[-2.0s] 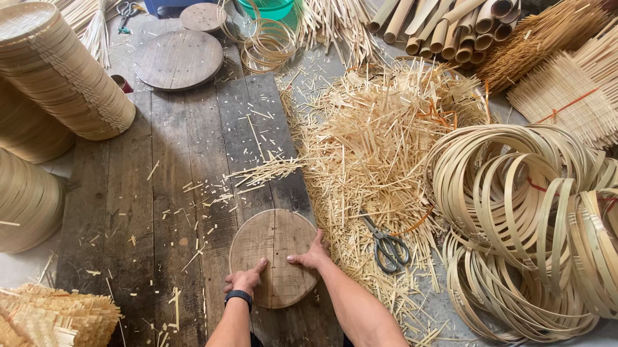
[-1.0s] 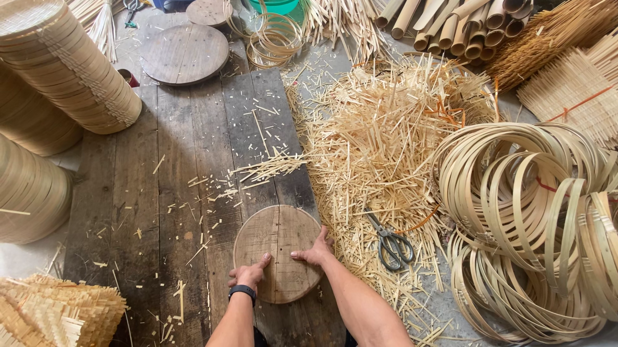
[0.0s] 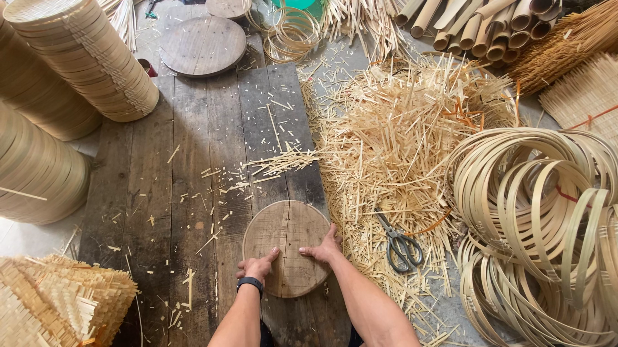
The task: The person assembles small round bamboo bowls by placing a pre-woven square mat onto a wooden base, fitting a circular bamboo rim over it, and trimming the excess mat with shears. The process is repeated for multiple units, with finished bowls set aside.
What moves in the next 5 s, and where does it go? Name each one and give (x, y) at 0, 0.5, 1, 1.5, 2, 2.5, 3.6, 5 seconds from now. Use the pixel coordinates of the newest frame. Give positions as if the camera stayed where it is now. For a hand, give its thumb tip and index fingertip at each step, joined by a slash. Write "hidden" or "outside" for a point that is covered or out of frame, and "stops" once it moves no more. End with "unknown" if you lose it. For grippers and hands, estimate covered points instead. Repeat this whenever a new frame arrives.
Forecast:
round wooden base: (289, 248) (286, 248) (272, 264) (263, 273) (263, 276) (245, 276) hidden hidden
square woven bamboo mat: (24, 308) (24, 308) (24, 308) outside outside outside (282, 257) (280, 258)
left hand: (278, 249)/(239, 267) (278, 250)/(240, 267) (271, 270)/(253, 266) outside outside (171, 276)/(163, 282) (247, 287)/(242, 284) (242, 284)/(234, 282)
right hand: (300, 249)/(338, 222) (300, 251)/(336, 221) (308, 260)/(337, 231) (315, 261)/(338, 231) (319, 263)/(343, 236) (337, 222)/(332, 223) (327, 260)/(346, 245) (292, 282)/(294, 257)

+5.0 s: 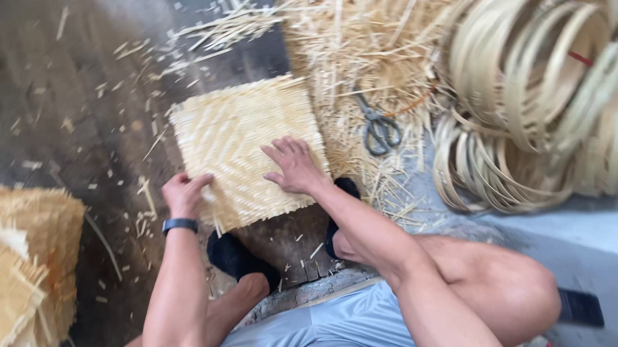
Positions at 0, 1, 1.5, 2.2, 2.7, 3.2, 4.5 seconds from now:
square woven bamboo mat: (249, 151) (273, 142) stops
metal shears: (378, 126) (378, 126) (391, 122) (439, 208) outside outside (426, 198)
left hand: (209, 175)/(199, 174) (183, 156)/(141, 152) (191, 144)/(153, 134) (457, 101)/(449, 50) (520, 114)/(473, 68) (514, 114)/(477, 65) (448, 100)/(422, 73)
right hand: (267, 173)/(266, 144) (500, 181)/(520, 165) (401, 156)/(406, 145) (423, 220)/(429, 215) (608, 161)/(611, 185) outside/(609, 148) (424, 212)/(431, 213)

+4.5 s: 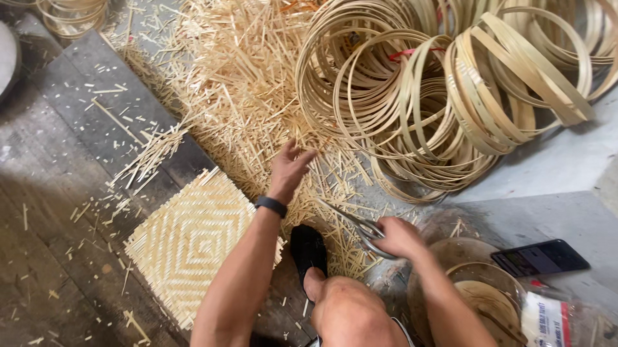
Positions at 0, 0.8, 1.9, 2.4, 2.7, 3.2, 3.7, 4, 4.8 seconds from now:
circular bamboo rim: (536, 63) (538, 60) (541, 57) (522, 43) (570, 38) (214, 243) (139, 233) (115, 216) (174, 235)
metal shears: (365, 229) (323, 201) stops
left hand: (315, 151)/(293, 137) (216, 219)/(209, 207) (178, 245)/(175, 233) (175, 251)/(171, 236) (174, 250)/(170, 233) (85, 219)/(125, 198) (23, 304)/(77, 300) (29, 317)/(75, 311) (98, 280)/(125, 278)
right hand: (368, 244)/(378, 240) (493, 110)/(499, 103) (504, 89)/(505, 89) (567, 40)/(560, 45) (575, 36)/(570, 34) (312, 323)/(298, 316) (163, 123)/(168, 137) (215, 161)/(212, 163) (224, 169)/(214, 152)

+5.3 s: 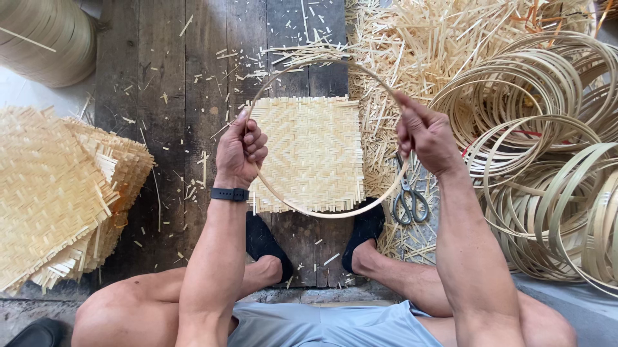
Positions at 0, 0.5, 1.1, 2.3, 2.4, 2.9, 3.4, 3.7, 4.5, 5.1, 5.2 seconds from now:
square woven bamboo mat: (306, 154) (306, 154) (306, 154) (306, 154) (306, 154) (306, 154) (306, 154) (307, 138) (307, 157) (310, 160) (308, 162)
circular bamboo rim: (326, 137) (334, 140) (331, 124) (306, 152) (305, 152) (305, 153) (306, 154) (309, 153) (310, 169) stops
left hand: (240, 110)/(249, 126) (261, 82)/(253, 105) (246, 104)/(257, 121) (253, 153)/(249, 145) (255, 154)/(250, 147) (255, 154)/(251, 151) (255, 154)/(252, 152) (293, 112)/(286, 94) (304, 104)/(298, 117) stops
right hand: (404, 113)/(391, 98) (417, 110)/(401, 109) (415, 97)/(410, 125) (354, 148)/(356, 140) (354, 149)/(355, 142) (353, 151)/(356, 144) (353, 151)/(356, 145) (300, 215)/(292, 166) (319, 108)/(324, 128) (337, 115)/(334, 134) (340, 106)/(334, 119)

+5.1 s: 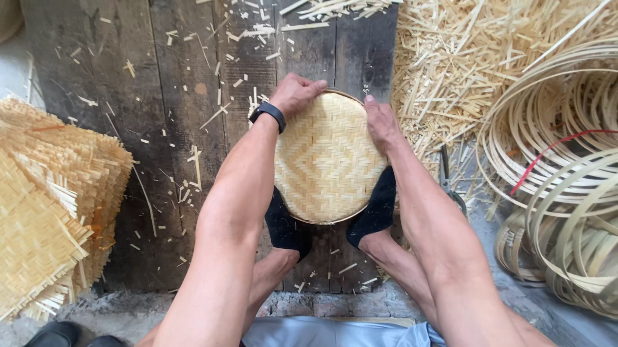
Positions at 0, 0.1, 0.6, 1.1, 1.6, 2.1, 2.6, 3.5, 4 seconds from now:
square woven bamboo mat: (328, 157) (326, 161) (323, 170) (331, 150) (325, 150) (294, 150) (292, 142) (335, 168) (335, 179)
circular bamboo rim: (328, 157) (326, 161) (326, 167) (330, 155) (325, 154) (293, 153) (292, 142) (337, 169) (336, 180)
left hand: (326, 86)/(318, 97) (323, 87)/(314, 96) (266, 120)/(270, 132) (264, 111)/(271, 123) (261, 126)/(259, 137) (220, 144)/(215, 149) (222, 116)/(232, 118) (325, 179)/(295, 153) (320, 184)/(300, 154)
right hand: (370, 96)/(362, 119) (375, 89)/(365, 101) (278, 110)/(303, 117) (290, 217)/(289, 176) (301, 232)/(294, 211) (408, 169)/(412, 162) (386, 127)/(365, 135) (348, 157)/(370, 122) (364, 173)/(386, 145)

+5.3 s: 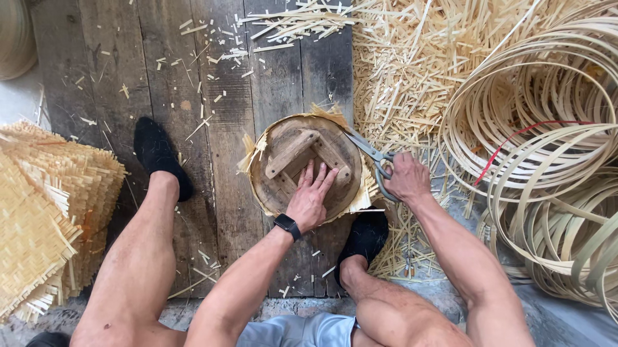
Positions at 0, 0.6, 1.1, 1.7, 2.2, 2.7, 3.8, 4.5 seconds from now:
metal shears: (377, 159) (381, 156) (380, 157) (375, 145) (384, 147) (373, 151) (355, 140) (371, 147)
left hand: (318, 207)/(335, 167) (302, 204)/(334, 175) (345, 187)/(317, 154) (339, 201)/(324, 163) (326, 161)/(277, 151) (334, 168)/(288, 143) (330, 199)/(316, 151) (323, 200)/(303, 157)
right hand: (389, 168)/(398, 166) (392, 161)/(403, 162) (380, 160)/(397, 152) (379, 162)/(398, 147) (389, 160)/(402, 145) (383, 155)/(392, 154) (372, 153)/(379, 140) (384, 151)/(388, 150)

